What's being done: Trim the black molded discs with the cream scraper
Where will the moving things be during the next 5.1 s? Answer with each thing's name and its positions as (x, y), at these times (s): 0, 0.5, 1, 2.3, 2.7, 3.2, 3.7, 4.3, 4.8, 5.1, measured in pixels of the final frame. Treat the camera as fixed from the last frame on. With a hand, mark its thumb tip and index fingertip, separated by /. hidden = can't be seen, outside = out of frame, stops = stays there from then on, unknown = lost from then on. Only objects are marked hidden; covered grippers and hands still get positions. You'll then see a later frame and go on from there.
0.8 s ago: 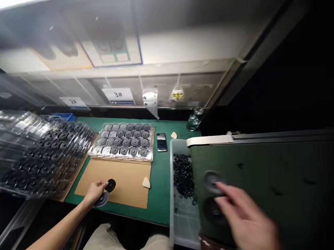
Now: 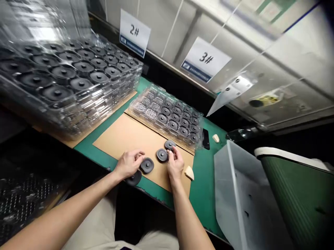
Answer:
black molded disc: (134, 178) outside outside outside outside outside outside outside outside outside
cream scraper: (189, 173) (189, 173) (189, 173) (146, 249) (160, 231) outside outside outside outside outside
left hand: (145, 157)/(145, 156) outside/(128, 249) outside outside/(133, 226) outside/(129, 226) outside/(127, 226) outside/(129, 230) outside/(133, 233) outside/(135, 235) (126, 248)/(139, 247)
right hand: (171, 150)/(173, 147) outside outside outside outside outside outside outside outside outside

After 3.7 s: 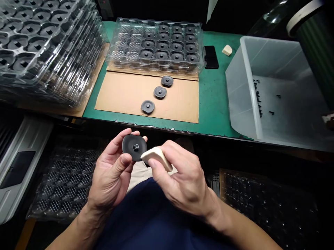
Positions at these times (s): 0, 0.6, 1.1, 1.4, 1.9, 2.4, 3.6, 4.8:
black molded disc: (135, 147) (138, 150) (140, 157) (141, 163) (142, 161) (142, 166) (130, 147) (135, 175)
cream scraper: (156, 157) (157, 154) (160, 160) (160, 160) (163, 158) (154, 159) (149, 152) (136, 171)
left hand: (132, 150)/(129, 131) (134, 155)/(132, 132) (129, 143)/(141, 139) (134, 143)/(149, 146) (134, 150)/(148, 145) (136, 153)/(150, 148) (123, 147)/(124, 131) (131, 154)/(143, 162)
right hand: (156, 157)/(154, 162) (158, 156)/(162, 168) (158, 163)/(159, 168) (159, 162)/(160, 169) (161, 160)/(161, 165) (157, 164)/(151, 160) (147, 150)/(149, 158) (140, 170)/(131, 166)

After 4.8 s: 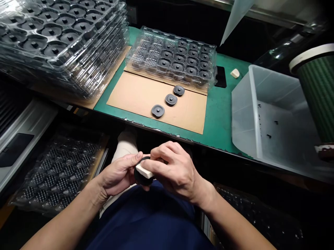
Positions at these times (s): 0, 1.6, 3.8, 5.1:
black molded disc: (144, 174) (150, 153) hidden hidden
cream scraper: (145, 170) (156, 169) (200, 127) hidden
left hand: (143, 152)/(152, 162) (150, 150)/(151, 138) (112, 131)/(113, 131) unknown
right hand: (152, 168)/(144, 164) (158, 158)/(158, 170) (195, 125)/(204, 119) unknown

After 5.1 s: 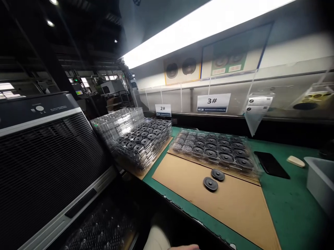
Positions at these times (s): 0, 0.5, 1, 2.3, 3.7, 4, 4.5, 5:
black molded disc: hidden (173, 239) (172, 246) (175, 247) outside outside outside outside
cream scraper: hidden outside outside outside (196, 249) outside outside (195, 248)

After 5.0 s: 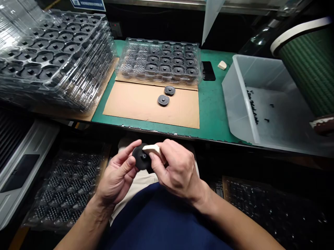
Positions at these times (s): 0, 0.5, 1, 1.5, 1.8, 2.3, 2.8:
black molded disc: (142, 157) (140, 169) (136, 151) (139, 166) (138, 152) (139, 164) (138, 158)
cream scraper: (152, 150) (144, 161) (150, 155) (142, 159) (143, 155) (143, 154) (160, 152)
left hand: (135, 156)/(137, 144) (133, 156)/(144, 156) (133, 157)/(130, 141) (132, 153)/(139, 149) (139, 162)/(130, 142) (132, 164)/(135, 147) (139, 154)/(140, 143)
right hand: (153, 156)/(153, 160) (152, 160)/(147, 159) (151, 156)/(159, 166) (149, 162)/(149, 163) (143, 158)/(147, 166) (146, 156)/(148, 156) (162, 153)/(158, 145)

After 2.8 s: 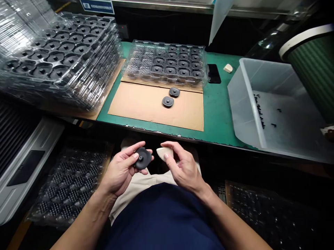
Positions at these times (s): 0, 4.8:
clear plastic tray lid: (23, 22) outside
left hand: (144, 154)/(145, 143) outside

